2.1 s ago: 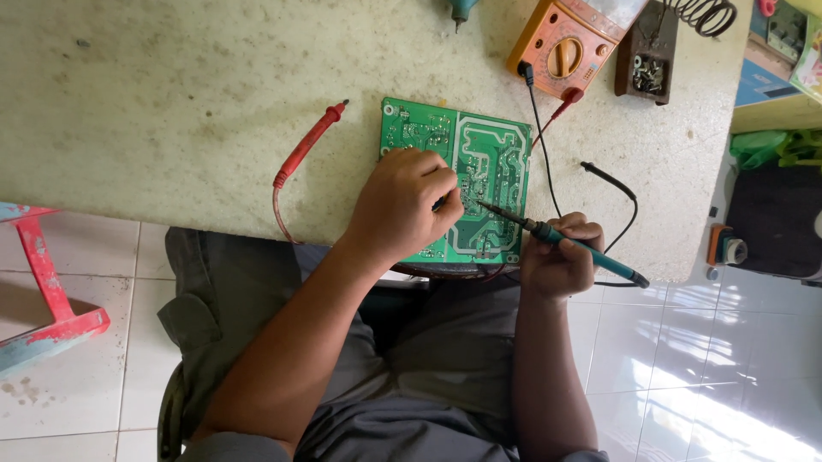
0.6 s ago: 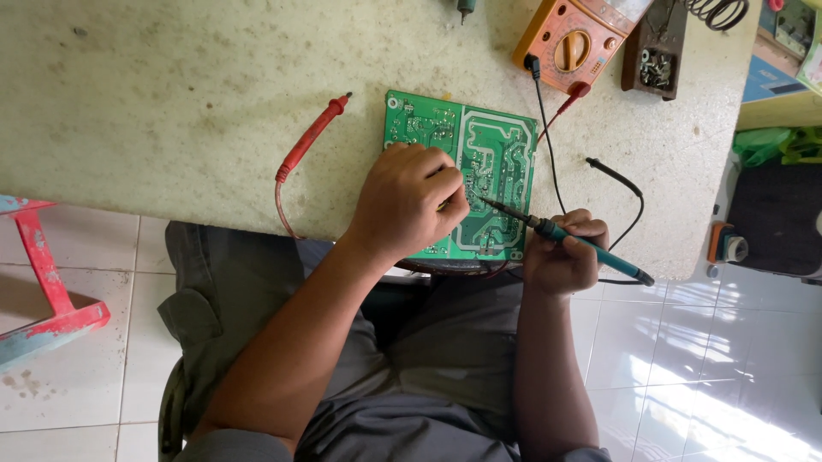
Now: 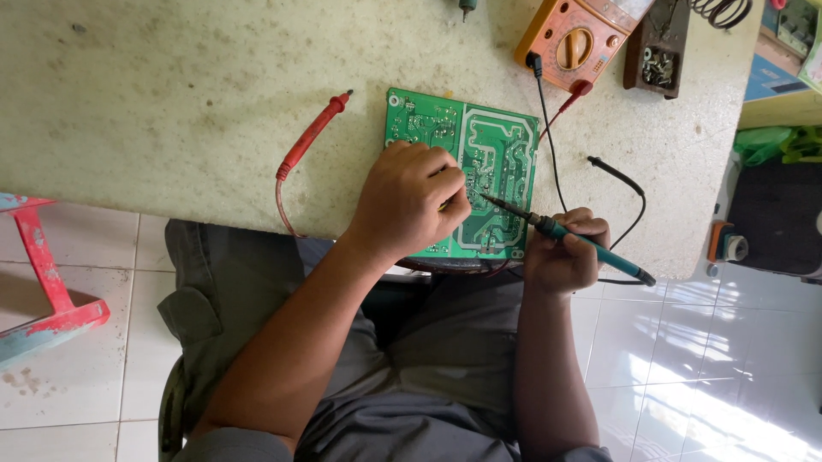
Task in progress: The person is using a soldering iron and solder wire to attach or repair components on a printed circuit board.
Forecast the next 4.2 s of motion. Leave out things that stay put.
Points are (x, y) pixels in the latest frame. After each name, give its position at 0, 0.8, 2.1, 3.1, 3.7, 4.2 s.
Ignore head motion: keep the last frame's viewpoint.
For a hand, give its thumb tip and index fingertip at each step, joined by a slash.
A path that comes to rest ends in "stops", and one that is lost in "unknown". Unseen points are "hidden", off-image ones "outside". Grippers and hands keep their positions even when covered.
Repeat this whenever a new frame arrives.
teal soldering iron: (565, 235) (564, 236) (565, 234) (549, 248) stops
yellow and blue solder wire spool: (444, 204) (444, 204) (433, 191) (407, 187) stops
left hand: (455, 177)/(445, 201) (453, 178)/(442, 201) (454, 173)/(444, 189) (427, 171)/(414, 187) (432, 177)/(419, 193) (432, 178)/(421, 191)
right hand: (567, 239)/(576, 237) (565, 241)/(574, 239) (573, 241)/(580, 238) (559, 252)/(570, 253) (554, 251)/(566, 252) (552, 249)/(564, 251)

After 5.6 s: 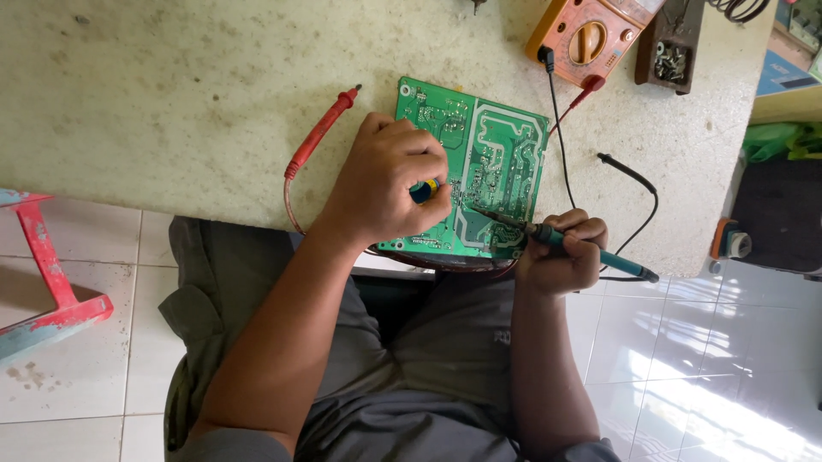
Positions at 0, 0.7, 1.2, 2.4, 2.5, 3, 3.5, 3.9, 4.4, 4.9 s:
teal soldering iron: (563, 241) (562, 241) (561, 242) (560, 243) (560, 243) (560, 243) (560, 243) (559, 244) (560, 243) (576, 221)
right hand: (569, 242)/(577, 243) (565, 243)/(575, 245) (565, 245)/(575, 244) (562, 245)/(574, 245) (564, 246)/(575, 245) (563, 247)/(573, 247) (562, 247)/(576, 247) (561, 248)/(575, 248) (563, 246)/(577, 245) (592, 234)/(588, 208)

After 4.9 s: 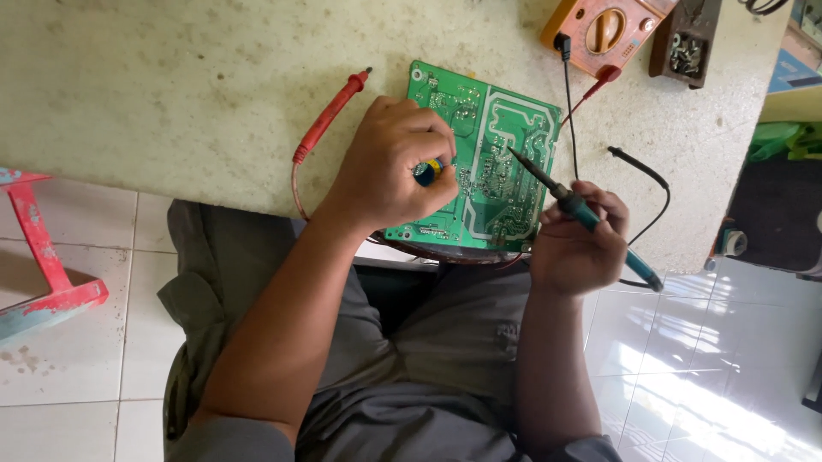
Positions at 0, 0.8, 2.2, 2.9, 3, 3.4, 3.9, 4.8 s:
teal soldering iron: (586, 216) (566, 235) stops
right hand: (602, 229)/(599, 203) (556, 233)/(574, 237) (556, 234)/(574, 236) stops

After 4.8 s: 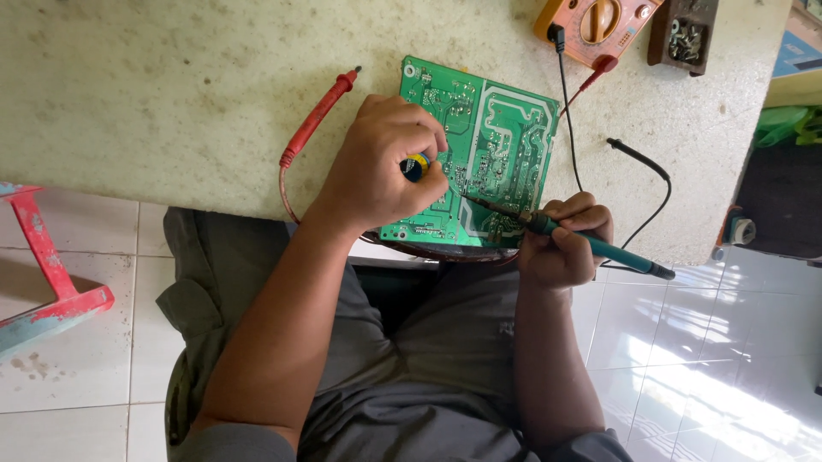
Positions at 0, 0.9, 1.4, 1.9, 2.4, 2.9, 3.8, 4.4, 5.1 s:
teal soldering iron: (564, 234) (562, 234) (562, 234) (561, 234) (577, 191) (555, 192) stops
yellow and blue solder wire spool: (414, 166) (416, 167) (416, 168) (416, 167) (399, 151) (388, 140) stops
left hand: (438, 162)/(423, 172) (436, 164)/(424, 172) (436, 164)/(424, 172) (436, 163)/(425, 173) (420, 137)/(410, 154) (401, 121)/(397, 142) stops
right hand: (554, 237)/(574, 236) (553, 235)/(571, 235) (552, 235)/(571, 236) (551, 235)/(570, 237) (578, 193)/(589, 186) (548, 187)/(559, 186) (546, 188)/(558, 188) (544, 189)/(556, 189) (541, 193)/(554, 193)

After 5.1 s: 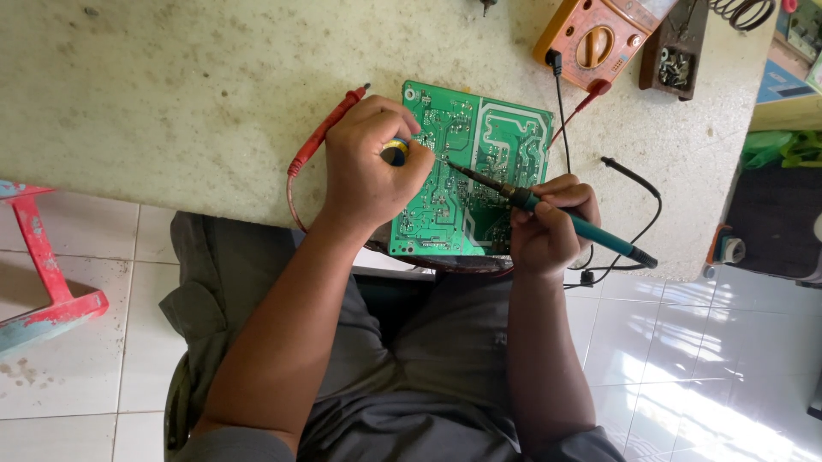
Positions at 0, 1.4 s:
teal soldering iron: (548, 210) (679, 245)
left hand: (410, 138)/(402, 158) (434, 135)/(431, 150)
right hand: (540, 207)/(552, 208) (695, 259)/(689, 254)

